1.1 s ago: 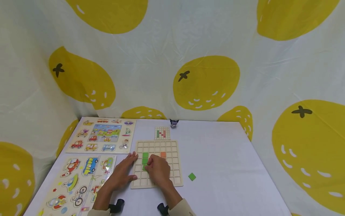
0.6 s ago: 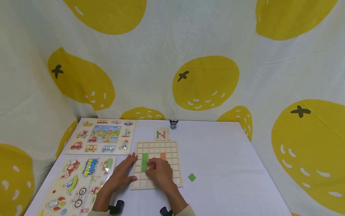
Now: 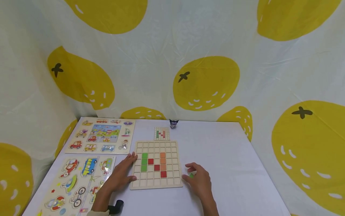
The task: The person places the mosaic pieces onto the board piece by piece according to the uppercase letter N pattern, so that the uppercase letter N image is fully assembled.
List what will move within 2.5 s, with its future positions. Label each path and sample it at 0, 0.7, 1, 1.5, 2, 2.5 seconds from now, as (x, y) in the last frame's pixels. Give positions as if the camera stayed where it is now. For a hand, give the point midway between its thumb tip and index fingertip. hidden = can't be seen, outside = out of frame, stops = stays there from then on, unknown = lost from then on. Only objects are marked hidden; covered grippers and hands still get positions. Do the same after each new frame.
green square mosaic tile: (192, 176) (192, 176) (191, 177) (189, 176) (166, 176) (148, 176)
right hand: (187, 172) (196, 178) (194, 178) (191, 177) (171, 177) (152, 176)

